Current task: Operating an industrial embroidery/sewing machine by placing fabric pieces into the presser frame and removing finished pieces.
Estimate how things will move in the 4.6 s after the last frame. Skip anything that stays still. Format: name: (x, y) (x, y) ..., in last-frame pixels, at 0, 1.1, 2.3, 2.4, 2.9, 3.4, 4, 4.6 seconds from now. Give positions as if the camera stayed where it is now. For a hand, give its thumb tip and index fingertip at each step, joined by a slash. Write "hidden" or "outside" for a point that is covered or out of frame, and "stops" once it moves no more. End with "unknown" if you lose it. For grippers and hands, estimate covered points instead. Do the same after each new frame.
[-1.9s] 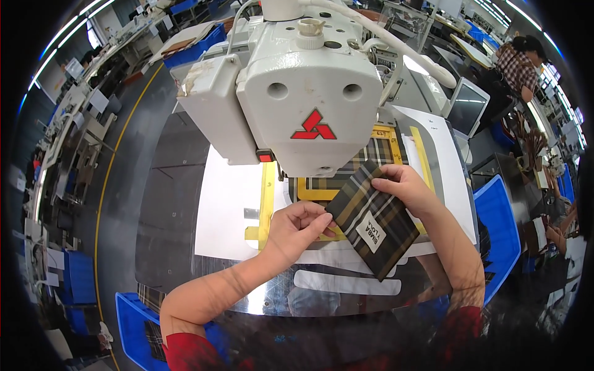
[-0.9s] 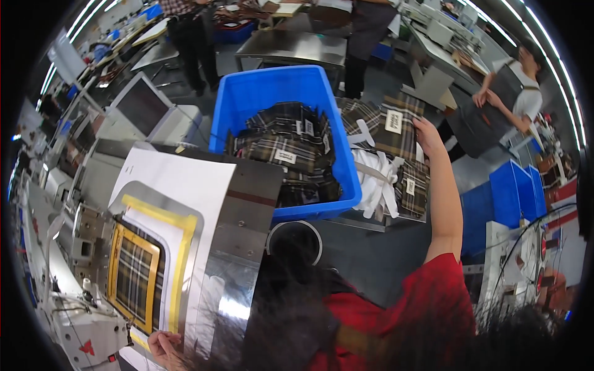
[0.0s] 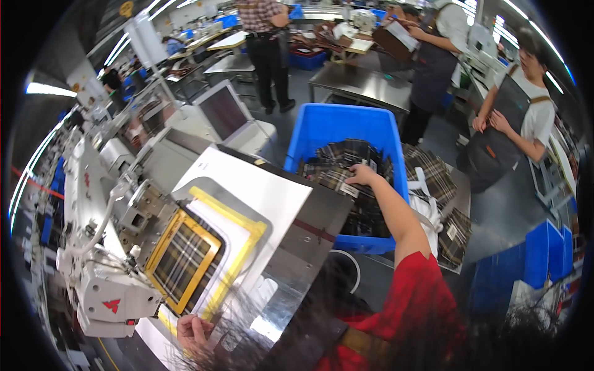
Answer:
plaid pocket piece with white label: (340, 184) (340, 171) (194, 261) (189, 266) (185, 274) (184, 261) (181, 255) (185, 255)
left hand: (196, 320)/(197, 319) (205, 319)/(206, 318) (169, 314)/(166, 311) (167, 309)/(162, 304) (170, 295)/(161, 285) (179, 299)/(170, 290) (170, 296)/(162, 286) (168, 289)/(161, 279)
right hand: (343, 181)/(348, 171) (345, 156)/(349, 154) (175, 249)/(175, 245) (167, 258)/(166, 254) (175, 277)/(172, 272) (199, 306)/(187, 303) (198, 299)/(187, 297) (198, 295)/(187, 292)

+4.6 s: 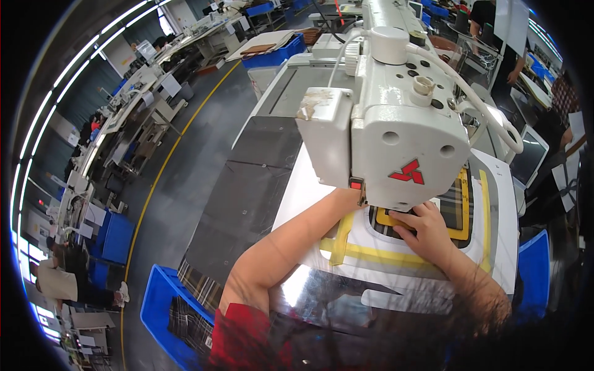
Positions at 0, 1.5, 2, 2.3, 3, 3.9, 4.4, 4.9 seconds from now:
plaid pocket piece with white label: (436, 202) (417, 204) (419, 196) (431, 195) (429, 197) (432, 198) (435, 196) (429, 195)
left hand: (375, 184)/(384, 172) (366, 185)/(371, 173) (369, 181)/(367, 169) (381, 214)/(388, 196) (393, 218)/(402, 197) (400, 218)/(407, 197) (426, 222)/(433, 198) (430, 220)/(436, 196)
right hand: (397, 229)/(394, 215) (399, 203)/(397, 184) (403, 206)/(401, 188) (449, 210)/(453, 195) (452, 212)/(453, 196) (447, 212)/(449, 196) (443, 212)/(447, 195) (439, 216)/(441, 197)

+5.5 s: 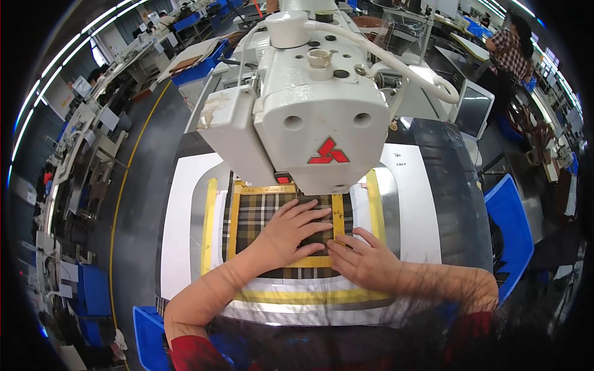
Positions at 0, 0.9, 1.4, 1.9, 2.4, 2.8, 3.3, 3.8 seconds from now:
plaid pocket piece with white label: (283, 225) (272, 224) (267, 225) (266, 229) (289, 228) stops
large plaid fabric panel: (283, 239) (276, 230) (266, 232) (268, 234) (288, 238) (288, 238) (288, 238) (298, 232)
white backing strip: hidden hidden hidden hidden hidden (364, 321) (380, 327) (304, 329)
white backing strip: hidden hidden hidden hidden hidden (378, 330) (394, 335) (317, 335)
left hand: (322, 248)/(328, 224) (320, 266)/(327, 242) (322, 258)/(323, 237) (312, 266)/(310, 240) (325, 310)/(338, 300) (318, 306)/(339, 293) (344, 344)/(370, 328) (278, 333)/(289, 318)
right hand: (337, 269)/(332, 252) (347, 255)/(339, 243) (351, 239)/(345, 234) (357, 227)/(351, 222) (359, 237)/(354, 231) (351, 253)/(351, 233) (359, 255)/(363, 233) (360, 246)/(362, 236)

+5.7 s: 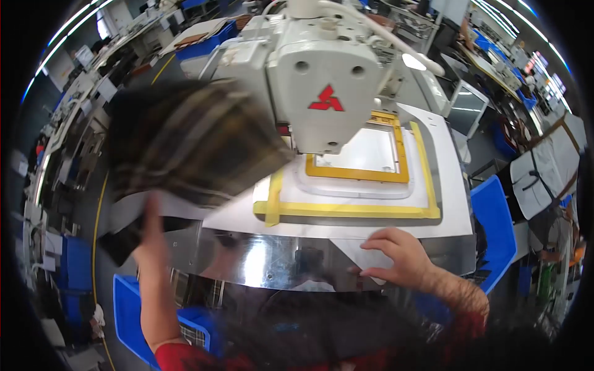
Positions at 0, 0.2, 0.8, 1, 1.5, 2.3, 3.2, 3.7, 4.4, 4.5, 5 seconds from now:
large plaid fabric panel: (200, 144) (87, 233) (151, 332) stops
white backing strip: (357, 255) (341, 254) (346, 269) (354, 272) (351, 227) (335, 170) (351, 163) (345, 164) (357, 151) (360, 150) (365, 155)
white backing strip: hidden hidden hidden hidden (353, 275) (353, 275) (353, 275) (353, 275) (361, 267) (362, 267) (344, 261)
left hand: (150, 211)/(144, 202) (89, 278)/(80, 275) (137, 280)/(135, 274) (270, 229)/(291, 205) (336, 213)/(331, 211) (325, 216)/(324, 183) (322, 216)/(324, 182) (323, 213)/(324, 184) (340, 272)/(357, 249) (340, 273)/(358, 251) (129, 242)/(125, 234)
right hand: (363, 266)/(364, 250) (364, 274)/(360, 267) (350, 242)/(341, 235) (347, 246)/(339, 244) (359, 215)/(359, 198) (337, 173)/(348, 186) (376, 171)/(383, 160) (358, 145)/(357, 138) (334, 191)/(333, 174) (321, 192)/(320, 174) (346, 256)/(338, 239)

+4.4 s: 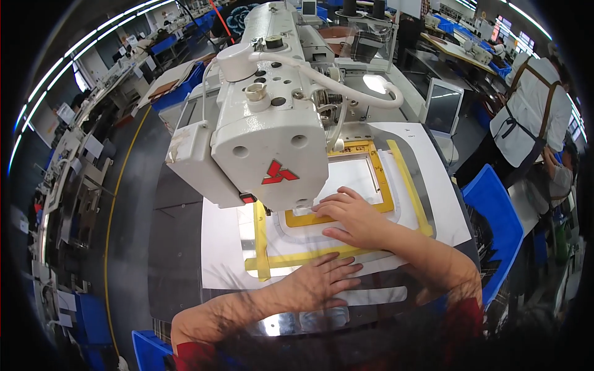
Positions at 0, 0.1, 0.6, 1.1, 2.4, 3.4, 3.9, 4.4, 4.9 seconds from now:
white backing strip: (362, 297) (363, 297) (338, 298) (326, 294) (335, 307) (355, 302) stops
large plaid fabric panel: (171, 342) (171, 342) (171, 342) (171, 322) (218, 279) (283, 241) (331, 225) (330, 200) (330, 190)
left hand: (343, 303)/(356, 279) (344, 304)/(358, 281) (142, 300)/(137, 293) (204, 313)/(197, 315) (238, 243)/(233, 239) (245, 214)/(244, 192) (265, 196)/(263, 181) (260, 198)/(261, 185) (252, 206)/(251, 192)
right hand: (325, 230)/(321, 213) (313, 232)/(309, 215) (345, 290)/(334, 277) (339, 296)/(327, 292) (324, 303)/(311, 294) (340, 249)/(323, 233) (403, 217)/(395, 206) (370, 151)/(372, 149) (384, 162)/(386, 160)

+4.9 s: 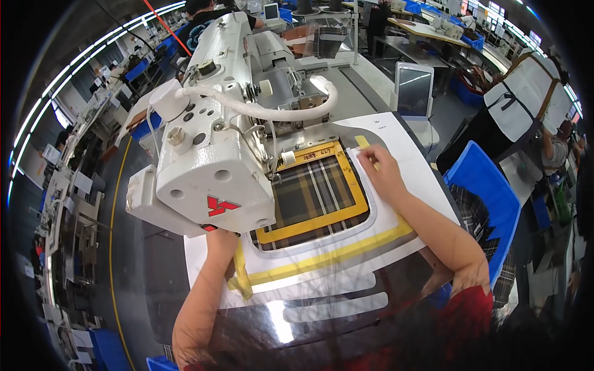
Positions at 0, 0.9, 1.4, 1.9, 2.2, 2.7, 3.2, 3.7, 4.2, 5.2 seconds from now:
large plaid fabric panel: (306, 198) (315, 198) (323, 196) (318, 198) stops
plaid pocket piece with white label: hidden hidden hidden (461, 224) (455, 222) (468, 190) (326, 203) (305, 195) (313, 193) (315, 191)
left hand: (235, 222)/(233, 209) (286, 278)/(283, 255) (281, 277)/(281, 260) (312, 304)/(322, 291) (297, 278)/(307, 266) (269, 267)/(275, 259) (242, 246)/(244, 237) (268, 206)/(267, 188) (262, 211)/(263, 195) unknown
right hand: (359, 160)/(361, 157) (361, 239)/(365, 233) (356, 246)/(363, 237) (469, 190)/(470, 190) (457, 225)/(466, 225) (475, 186)/(477, 163) (311, 185)/(304, 173) (289, 173)/(285, 170) (290, 239)/(285, 227) (294, 240)/(284, 230)

